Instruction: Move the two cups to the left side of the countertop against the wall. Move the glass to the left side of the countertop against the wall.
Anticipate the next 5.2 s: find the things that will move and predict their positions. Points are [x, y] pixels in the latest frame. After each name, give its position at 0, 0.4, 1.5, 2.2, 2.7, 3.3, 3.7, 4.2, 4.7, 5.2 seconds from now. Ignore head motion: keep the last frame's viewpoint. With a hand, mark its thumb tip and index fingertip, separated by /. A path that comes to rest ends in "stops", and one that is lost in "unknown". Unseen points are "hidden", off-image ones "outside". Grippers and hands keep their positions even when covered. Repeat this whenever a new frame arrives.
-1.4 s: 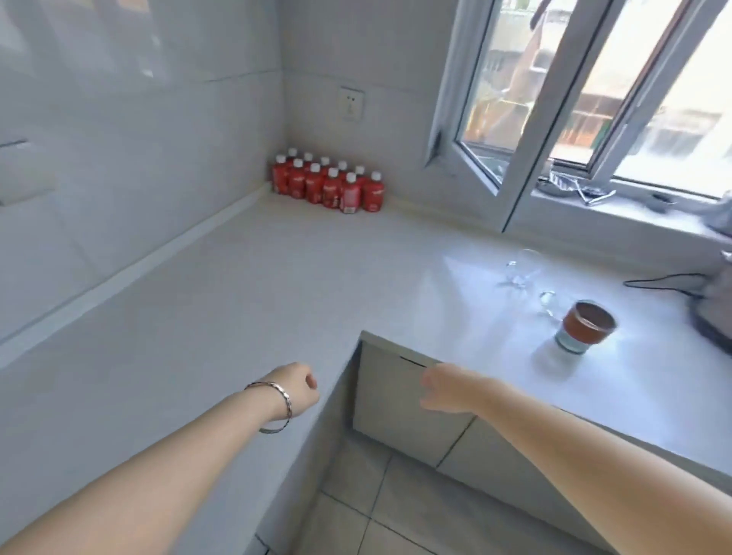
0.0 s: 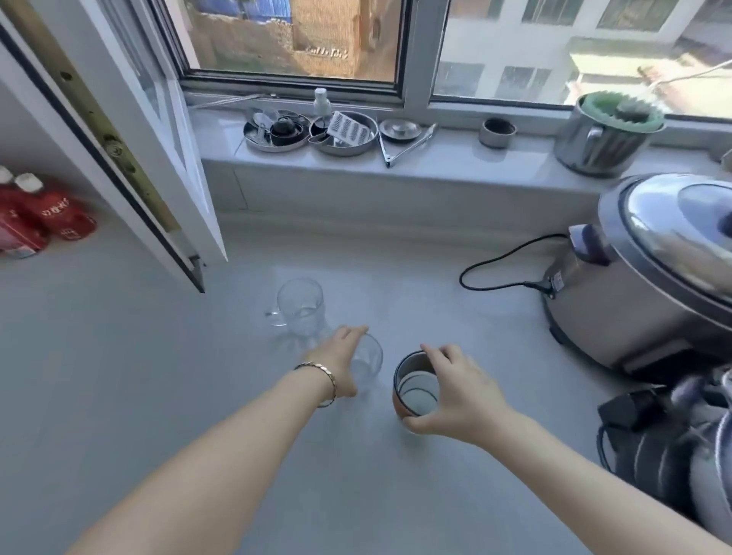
clear glass cup: [360, 358] [226, 451] hidden hidden hidden hidden hidden hidden hidden hidden
smoky glass with brown band: [417, 388] [325, 411] hidden hidden hidden hidden hidden hidden hidden hidden
left hand: [355, 388]/[364, 324] [268, 453]/[229, 403] unknown
right hand: [398, 414]/[416, 335] [327, 439]/[311, 345] unknown

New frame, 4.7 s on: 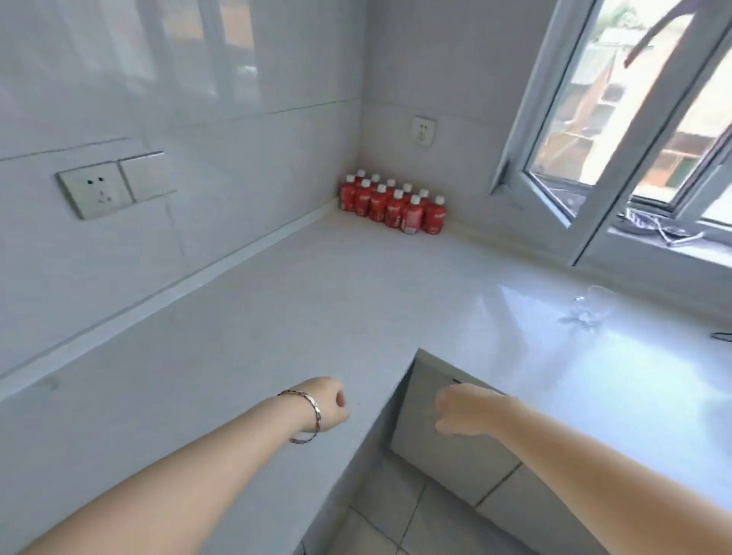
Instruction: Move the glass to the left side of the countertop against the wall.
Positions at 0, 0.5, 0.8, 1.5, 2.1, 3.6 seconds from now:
clear glass mug with handle: [594, 306] [594, 306] [594, 306] [597, 299] [467, 337] outside
left hand: [346, 406]/[341, 407] [504, 315]/[498, 320] [533, 299]/[528, 304] [512, 301]/[515, 301] [425, 367]/[422, 370] outside
right hand: [440, 418]/[448, 420] [601, 353]/[599, 350] [634, 332]/[637, 332] [594, 302]/[596, 289] [477, 349]/[446, 317] outside

